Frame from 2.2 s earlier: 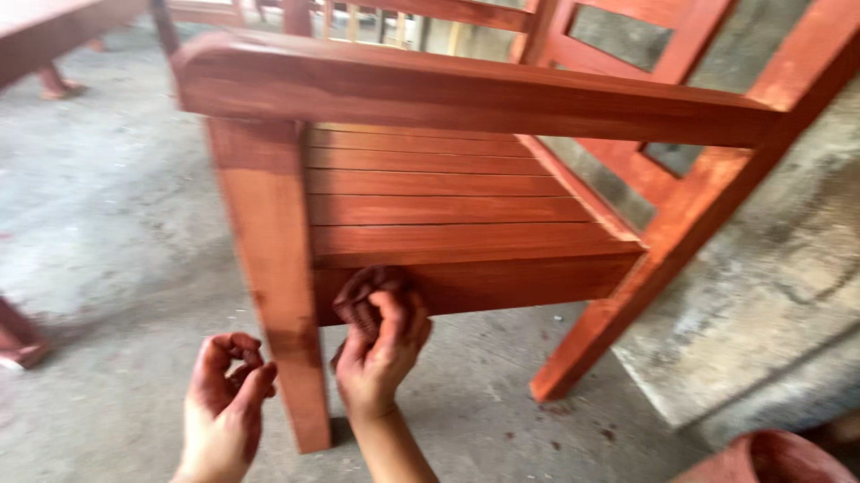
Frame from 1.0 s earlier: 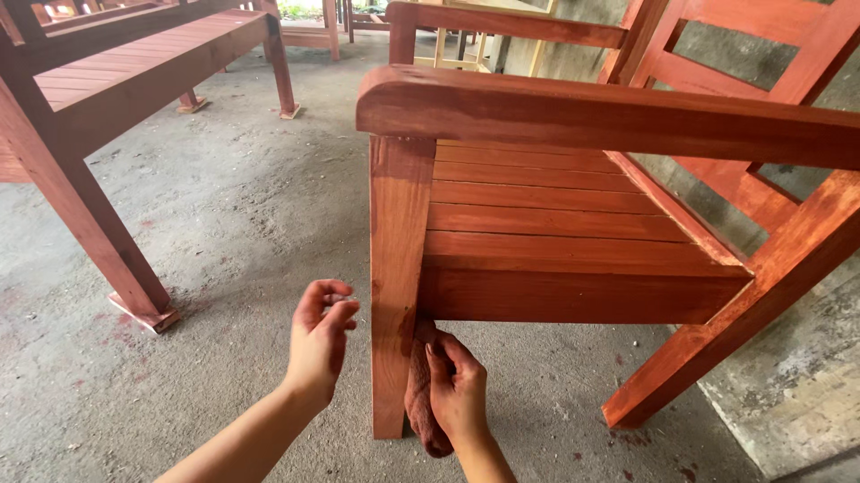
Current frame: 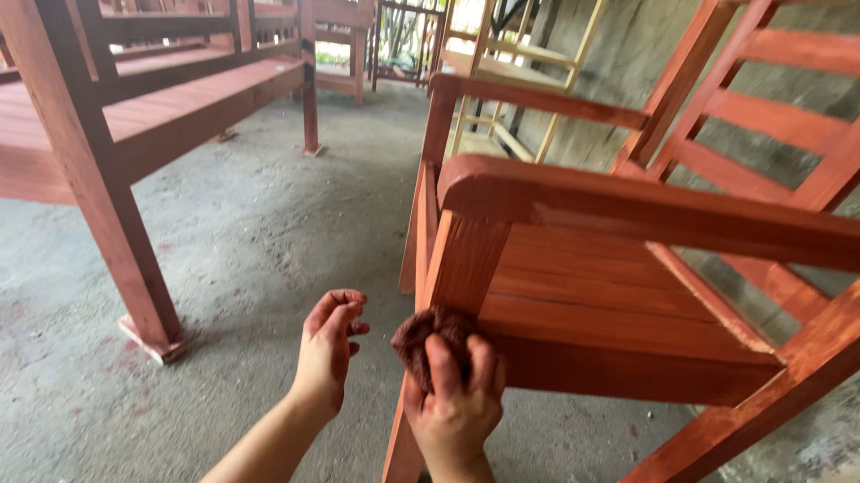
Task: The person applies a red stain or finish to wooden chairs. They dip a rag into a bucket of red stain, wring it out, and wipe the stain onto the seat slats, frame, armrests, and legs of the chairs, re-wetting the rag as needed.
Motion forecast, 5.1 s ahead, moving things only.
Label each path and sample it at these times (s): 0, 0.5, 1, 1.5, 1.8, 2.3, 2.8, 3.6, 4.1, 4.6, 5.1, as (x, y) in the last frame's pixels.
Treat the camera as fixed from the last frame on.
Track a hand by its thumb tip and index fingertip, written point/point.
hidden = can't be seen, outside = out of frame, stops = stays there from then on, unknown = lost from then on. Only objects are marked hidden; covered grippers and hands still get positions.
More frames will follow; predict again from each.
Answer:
red-stained rag: (430, 341) (394, 456) (416, 221) (379, 472) outside outside (411, 474) (434, 469) outside outside outside
left hand: (354, 311)/(361, 305) (357, 314)/(362, 310) (340, 315)/(343, 308) (334, 337)/(337, 330) (347, 367)/(348, 362) (355, 422)/(357, 415) (343, 421)/(344, 412) (334, 418)/(339, 409) (337, 420)/(339, 413) (343, 426)/(347, 418) (349, 429)/(352, 421)
right hand: (415, 360)/(432, 337) (392, 469)/(404, 446) (411, 261)/(413, 230) outside/(368, 477) outside (447, 417)/(442, 405) (427, 410)/(418, 400) (468, 427)/(463, 409) (421, 469)/(433, 431) outside/(417, 481) outside

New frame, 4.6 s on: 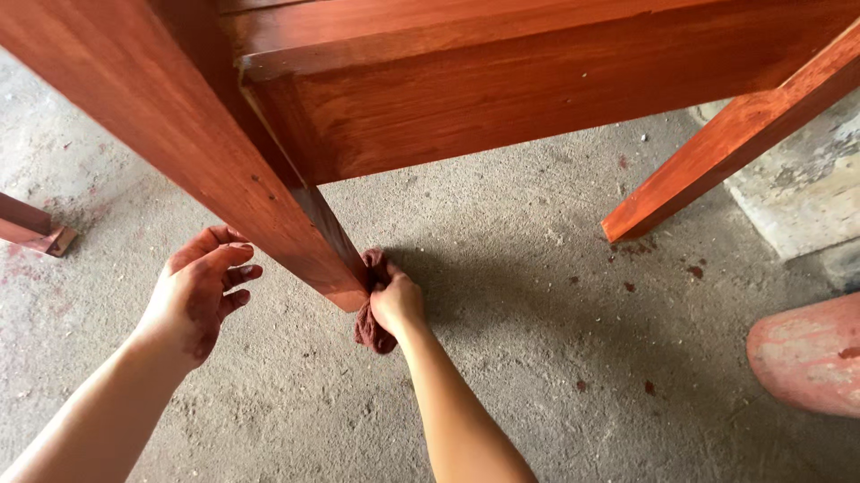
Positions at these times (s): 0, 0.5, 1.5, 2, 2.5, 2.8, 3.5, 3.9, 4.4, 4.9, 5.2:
red-stained rag: (372, 306) (370, 357) (358, 353) (359, 322) (384, 321) (366, 339) (264, 325) (210, 232) (23, 114) outside outside
left hand: (243, 249)/(247, 239) (255, 249)/(257, 240) (214, 254)/(211, 247) (218, 252)/(220, 243) (241, 244)/(241, 236) (237, 248)/(237, 241) (208, 234)/(259, 215) (132, 179)/(173, 174) outside/(14, 55) outside outside
right hand: (379, 286)/(387, 269) (383, 325)/(374, 320) (373, 322)/(355, 315) (366, 282)/(353, 278) (388, 293)/(351, 284) (375, 313)/(375, 307) (258, 274)/(241, 228) (262, 214)/(254, 234) outside outside outside

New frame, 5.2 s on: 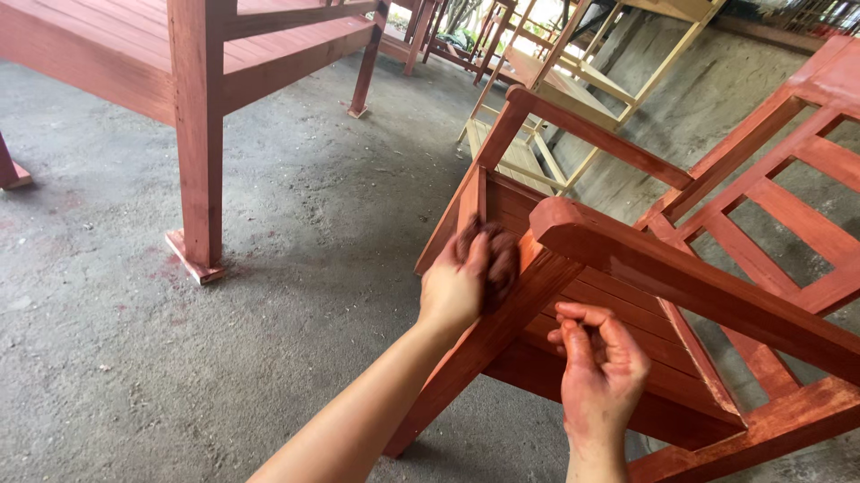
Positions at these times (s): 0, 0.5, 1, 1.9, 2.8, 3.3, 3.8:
red-stained rag: (492, 258) (508, 231) (417, 367) (409, 405) (396, 419) (370, 422) (371, 429)
left hand: (486, 236)/(475, 232) (504, 213)/(485, 208) (413, 356)/(405, 346) (405, 394)/(399, 377) (400, 407)/(391, 392) (382, 443)/(377, 420) (382, 441)/(376, 426)
right hand: (568, 324)/(564, 309) (554, 316)/(553, 303) (531, 380)/(531, 366) (481, 455)/(480, 446) outside/(473, 471) outside/(464, 480) outside

